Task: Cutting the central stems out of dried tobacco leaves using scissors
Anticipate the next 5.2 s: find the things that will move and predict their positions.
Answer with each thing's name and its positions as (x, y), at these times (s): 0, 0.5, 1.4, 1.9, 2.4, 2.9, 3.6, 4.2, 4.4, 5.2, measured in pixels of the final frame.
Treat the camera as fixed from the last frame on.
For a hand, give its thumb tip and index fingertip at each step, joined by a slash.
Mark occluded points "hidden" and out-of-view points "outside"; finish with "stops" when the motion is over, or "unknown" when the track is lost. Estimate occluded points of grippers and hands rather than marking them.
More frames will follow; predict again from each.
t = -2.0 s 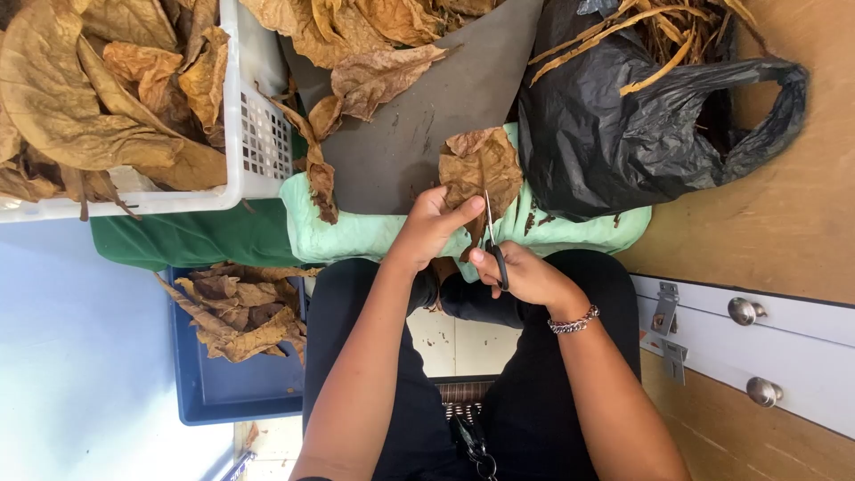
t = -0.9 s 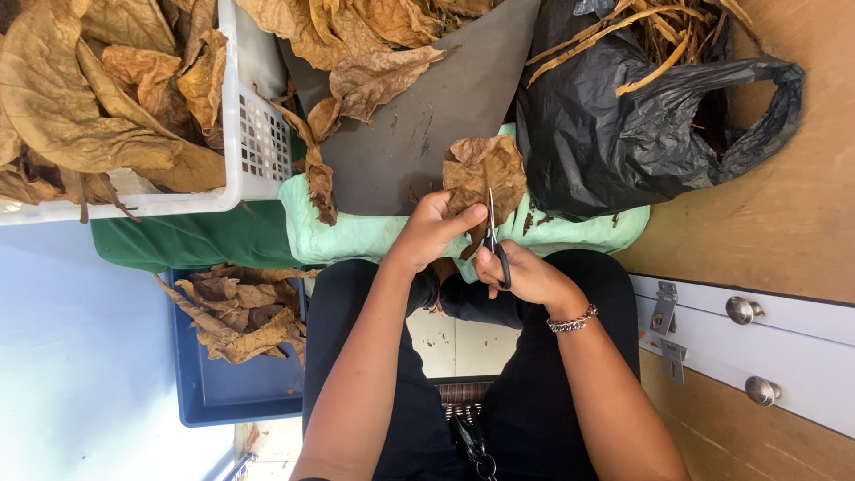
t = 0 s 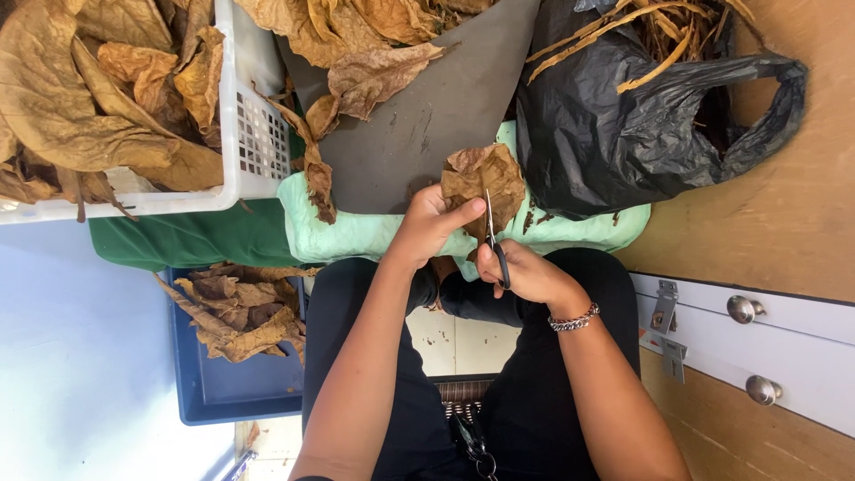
black-handled scissors: (493, 239) (495, 236) (492, 243) (492, 238) (494, 237) (498, 239) (492, 243) (481, 252) (488, 244) (492, 243)
dried tobacco leaf with stem: (484, 186) (486, 191) (484, 197) (486, 200) (487, 202) (487, 206) (486, 214) (467, 222) (479, 215) (481, 214)
left hand: (486, 201)/(487, 192) (489, 206)/(489, 200) (485, 205)/(481, 199) (480, 208)/(476, 206) (481, 211)/(482, 205) (484, 218)/(480, 207) (476, 193)/(472, 171) (442, 165)/(432, 211) (470, 194)/(465, 179) (479, 199)/(477, 182)
right hand: (475, 241)/(500, 281) (477, 238)/(504, 280) (471, 252)/(507, 286) (476, 240)/(503, 281) (478, 236)/(501, 279) (483, 235)/(504, 279) (476, 243)/(503, 284) (461, 256)/(497, 291) (470, 244)/(500, 284) (477, 241)/(499, 282)

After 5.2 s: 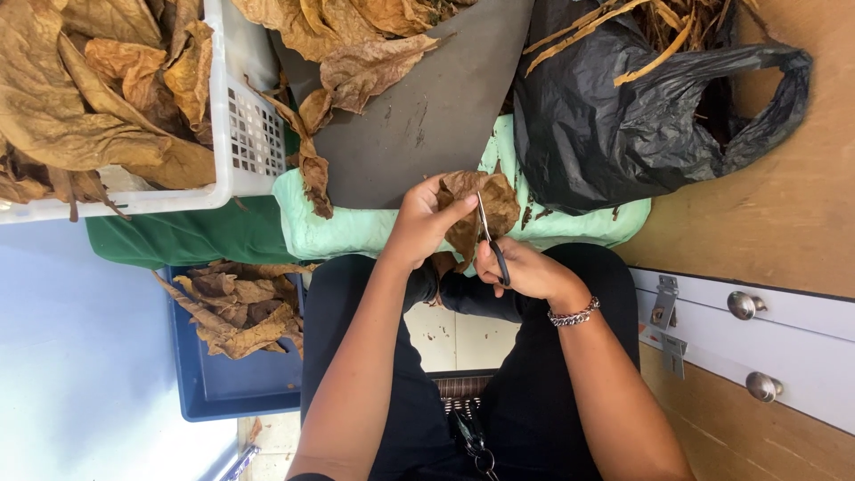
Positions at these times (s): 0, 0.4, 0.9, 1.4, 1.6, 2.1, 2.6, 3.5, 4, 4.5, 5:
left hand: (476, 194)/(474, 177) (477, 200)/(476, 177) (478, 202)/(469, 170) (456, 175)/(452, 204) (457, 174)/(453, 204) (456, 174)/(451, 207) (452, 172)/(456, 201) (441, 167)/(446, 196) (456, 173)/(456, 187) (456, 178)/(458, 200) (460, 178)/(457, 205)
right hand: (474, 237)/(497, 278) (471, 236)/(497, 278) (470, 232)/(502, 273) (462, 248)/(504, 283) (461, 249)/(502, 285) (464, 247)/(504, 283) (466, 247)/(502, 287) (468, 256)/(507, 290) (478, 247)/(504, 288) (468, 255)/(504, 289) (474, 245)/(505, 287)

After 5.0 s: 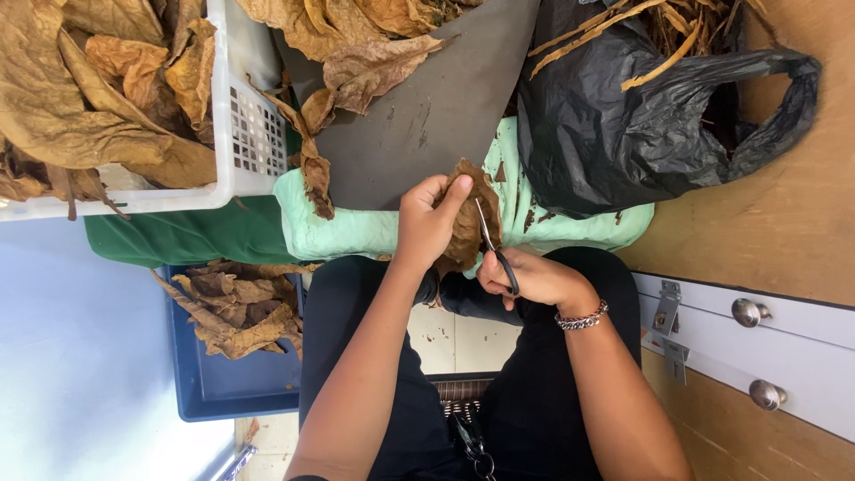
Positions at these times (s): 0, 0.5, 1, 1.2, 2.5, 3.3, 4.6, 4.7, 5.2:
black-handled scissors: (492, 247) (492, 241) (498, 242) (500, 244) (502, 240) stops
dried tobacco leaf with stem: (469, 216) (471, 214) (478, 217) (479, 220) (479, 225) (483, 228) stops
left hand: (463, 179)/(460, 206) (467, 176)/(469, 199) (477, 189)/(474, 175) (480, 193)/(479, 180) (468, 180)/(473, 183) (477, 184)/(481, 191) (484, 191)/(488, 197) (483, 192)/(485, 195) (485, 189)/(481, 192)
right hand: (478, 248)/(507, 291) (480, 238)/(504, 286) (485, 240)/(508, 288) stops

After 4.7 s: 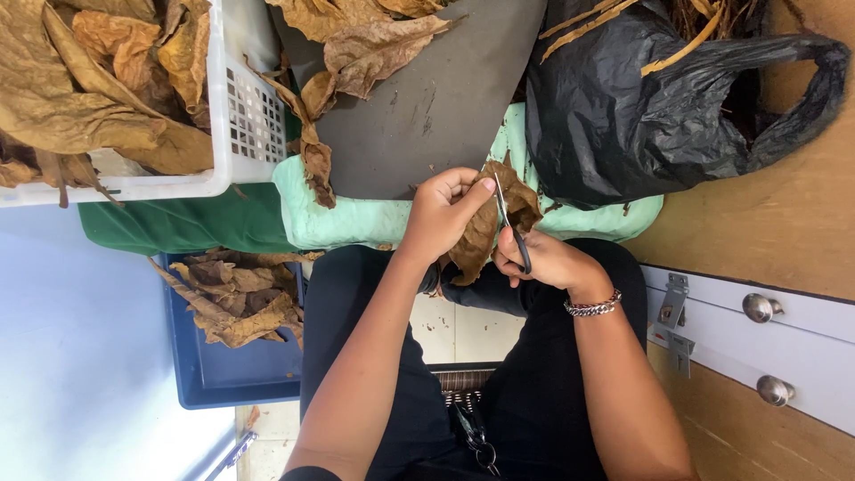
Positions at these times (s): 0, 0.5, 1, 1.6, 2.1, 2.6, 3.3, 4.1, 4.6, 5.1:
black-handled scissors: (508, 223) (507, 226) (506, 224) (506, 222) (508, 223) (506, 228) (579, 215) (599, 208) (431, 210) (232, 250)
dried tobacco leaf with stem: (490, 218) (493, 217) (490, 218) (489, 224) (485, 226) (486, 225) (466, 214) (438, 204) (447, 177) (451, 198)
dried tobacco leaf half: hidden hidden hidden hidden hidden hidden hidden (521, 240) (308, 262) (149, 303)
left hand: (489, 182)/(491, 185) (491, 179)/(487, 182) (488, 184)/(489, 183) (488, 184)/(492, 185) (488, 183)/(489, 183) (488, 191)/(489, 193) (466, 178)/(468, 179) (440, 152)/(442, 151) (439, 143)/(439, 143) (441, 141)/(436, 135)
right hand: (499, 227)/(515, 275) (496, 229)/(514, 276) (496, 230)/(511, 273) (493, 227)/(508, 268) (490, 229)/(520, 270) (480, 239)/(517, 271) (510, 236)/(513, 187) (522, 198)/(540, 203) (328, 199)/(350, 205) (165, 263)/(195, 259)

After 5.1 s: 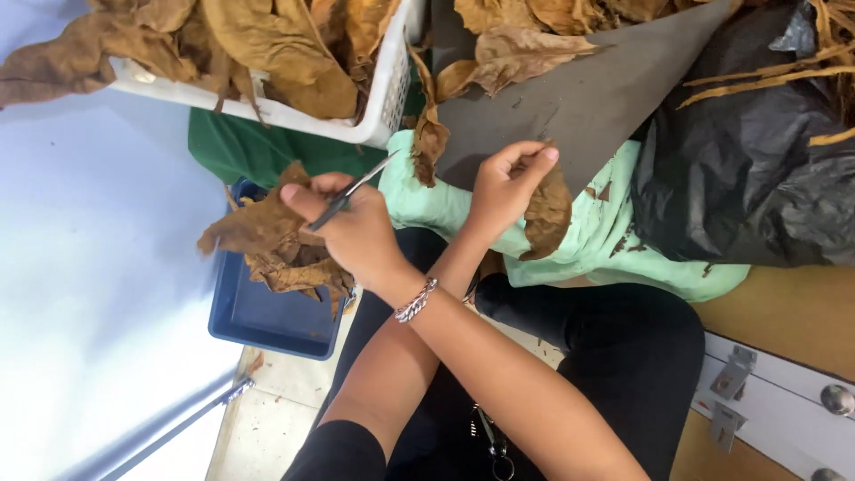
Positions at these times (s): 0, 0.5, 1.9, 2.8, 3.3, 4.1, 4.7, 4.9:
black-handled scissors: (341, 199) (338, 203) (681, 233) (640, 230) (644, 231) (564, 252) (567, 246) (570, 243)
dried tobacco leaf with stem: (546, 210) (540, 209) (628, 169) (600, 132) (588, 135) (560, 113) stops
dried tobacco leaf half: (258, 224) (248, 243) hidden hidden hidden hidden hidden hidden
left hand: (558, 153)/(549, 148) (544, 149)/(537, 146) (587, 246)/(587, 233) (581, 198)/(577, 209) (572, 212)/(571, 214) (569, 188)/(563, 186) stops
right hand: (286, 192)/(305, 198) (275, 209)/(294, 206) (605, 197)/(613, 205) (569, 214)/(573, 227) (576, 217)/(581, 221) (521, 281)/(547, 296) (533, 249)/(555, 288) (537, 248)/(541, 284)

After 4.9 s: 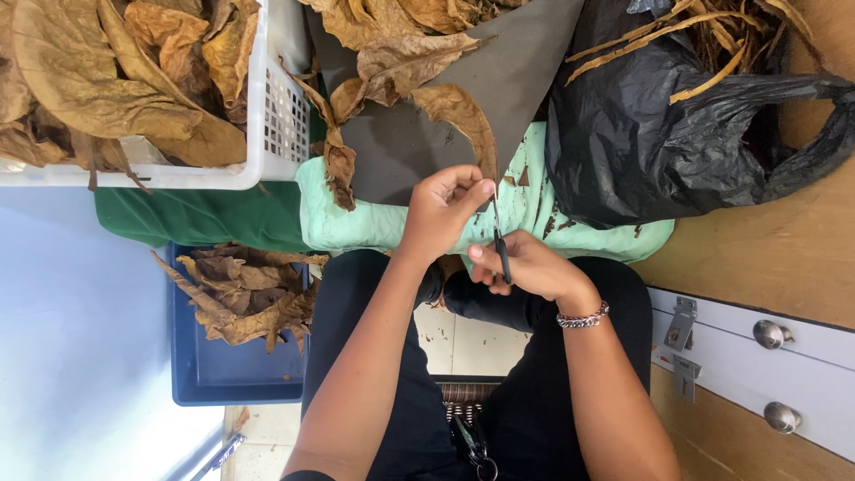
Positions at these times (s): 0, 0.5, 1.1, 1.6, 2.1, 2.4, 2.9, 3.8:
right hand: (466, 250)/(481, 282) (466, 240)/(480, 255) (462, 242)/(488, 283) (464, 236)/(489, 285) (472, 231)/(493, 281) (476, 234)/(498, 281) (474, 238)/(496, 283) (480, 235)/(487, 278)

